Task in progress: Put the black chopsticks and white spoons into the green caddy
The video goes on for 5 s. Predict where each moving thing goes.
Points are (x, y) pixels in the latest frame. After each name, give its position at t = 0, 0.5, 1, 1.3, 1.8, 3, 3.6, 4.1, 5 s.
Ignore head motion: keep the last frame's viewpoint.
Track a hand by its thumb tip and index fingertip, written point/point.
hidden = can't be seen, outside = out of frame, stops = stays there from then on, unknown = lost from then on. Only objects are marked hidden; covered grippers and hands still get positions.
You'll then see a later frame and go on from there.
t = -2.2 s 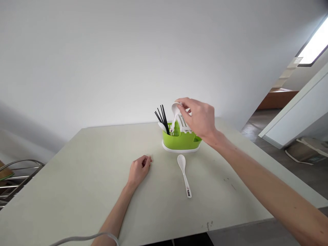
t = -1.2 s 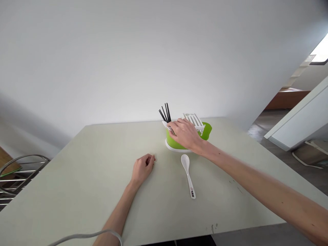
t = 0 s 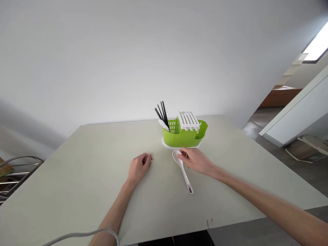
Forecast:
green caddy: (183, 135) (183, 135) (183, 135) (183, 135) (183, 134) (204, 121) stops
white spoon: (183, 170) (180, 117) (171, 129) (200, 117) stops
left hand: (151, 155)/(151, 162) (151, 155)/(151, 162) (151, 156)/(151, 162) (151, 156)/(152, 162) (151, 155)/(151, 162) (150, 155)/(150, 162) (152, 158)/(153, 166) (151, 157)/(151, 166) (156, 173)/(154, 184)
right hand: (178, 153)/(184, 160) (186, 110)/(187, 112) (176, 127)/(173, 129) (176, 131)/(174, 133) (180, 136)/(178, 121) (208, 124)/(209, 108) (209, 167)/(208, 155) (209, 168)/(208, 156) (208, 163)/(205, 153)

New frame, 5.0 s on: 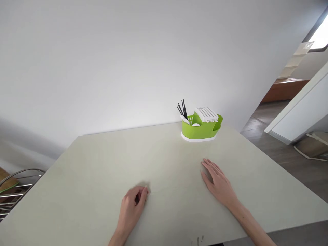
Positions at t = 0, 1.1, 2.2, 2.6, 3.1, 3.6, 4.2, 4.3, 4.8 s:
green caddy: (201, 127) (201, 127) (199, 129) (193, 133) (176, 143) (165, 149) stops
bunch of black chopsticks: (184, 112) (184, 112) (184, 112) (184, 112) (184, 112) (184, 112) (184, 112) (144, 134) (148, 134)
left hand: (148, 188)/(147, 198) (147, 188)/(146, 198) (147, 188)/(146, 199) (147, 188)/(147, 199) (148, 188)/(147, 199) (145, 187)/(146, 197) (146, 123)/(138, 122) (149, 123)/(143, 124) (150, 119)/(151, 125)
right hand: (203, 173)/(200, 162) (204, 173)/(201, 163) (208, 143)/(211, 130) (201, 149)/(204, 134) (187, 161)/(188, 144) (179, 172)/(177, 153) (204, 182)/(199, 178) (204, 182)/(199, 179) (204, 182)/(199, 181)

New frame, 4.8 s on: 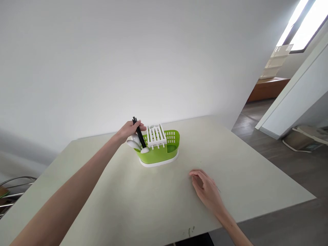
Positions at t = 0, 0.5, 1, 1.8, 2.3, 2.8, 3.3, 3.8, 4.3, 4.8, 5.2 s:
bunch of black chopsticks: (140, 135) (131, 131) (98, 127) (66, 201) (68, 211) (68, 210) (76, 197) (55, 224) stops
white spoon: (145, 150) (145, 150) (145, 150) (145, 150) (145, 150) (145, 150) (145, 150) (143, 152) (108, 137) (69, 212) (84, 203)
left hand: (142, 120)/(143, 126) (124, 107)/(129, 114) (77, 117)/(75, 117) (89, 162)/(89, 164) (98, 172)/(98, 167) (85, 179)/(84, 175) (89, 190)/(86, 177) (144, 156)/(145, 149) (84, 128)/(95, 134) (97, 172)/(89, 178) (104, 180)/(100, 182)
right hand: (193, 177)/(190, 177) (193, 177)/(189, 178) (194, 178)/(190, 179) (194, 183)/(193, 183) (195, 184)/(194, 184) (195, 184)/(194, 184) (195, 183)/(192, 182) stops

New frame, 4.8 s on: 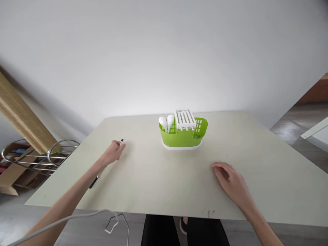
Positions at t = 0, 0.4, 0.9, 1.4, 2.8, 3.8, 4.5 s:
white spoon: (106, 165) (115, 163) (121, 155) stops
white spoon: (163, 123) (163, 123) (163, 123) (161, 119) hidden (122, 159) (122, 159)
white spoon: (170, 122) (170, 122) (170, 122) (170, 122) (170, 122) (135, 139) (131, 164)
left hand: (125, 142)/(119, 145) (129, 151)/(126, 152) (147, 131)/(142, 130) (167, 114)/(164, 117) (145, 137)/(142, 133) (138, 122)/(138, 124) (141, 150)/(141, 153)

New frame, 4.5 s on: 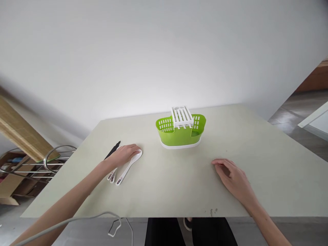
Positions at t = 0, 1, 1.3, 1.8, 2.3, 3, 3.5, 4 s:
green caddy: (181, 131) (165, 124) (140, 121) (126, 122) stops
left hand: (138, 151)/(139, 154) (170, 119)/(170, 110) (139, 116)/(138, 108) (126, 119)/(124, 110) (154, 167)/(150, 177) (153, 171)/(149, 181) (153, 171)/(150, 180) (153, 171)/(153, 173)

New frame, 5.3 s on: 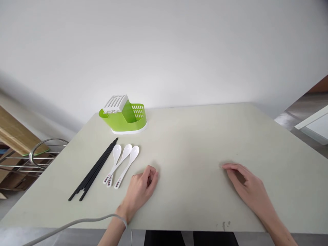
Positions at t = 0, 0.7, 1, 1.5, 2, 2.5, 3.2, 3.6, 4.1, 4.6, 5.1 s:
bunch of black chopsticks: (94, 171) (94, 171) (94, 171) (95, 168) (98, 160) (101, 152) (168, 159) (167, 164) stops
white spoon: (114, 163) (114, 163) (114, 163) (114, 163) (114, 163) (114, 163) (114, 163) (114, 163) (114, 163) (120, 157) (125, 154)
white spoon: (118, 163) (118, 163) (118, 163) (118, 163) (118, 163) (118, 163) (118, 163) (118, 163) (118, 163) (126, 156) (130, 151)
white spoon: (128, 166) (128, 166) (128, 166) (128, 166) (128, 166) (128, 166) (128, 166) (128, 166) (128, 166) (132, 159) (132, 157)
left hand: (156, 174)/(154, 179) (120, 135)/(114, 120) (108, 128)/(99, 119) (97, 170)/(89, 169) unknown

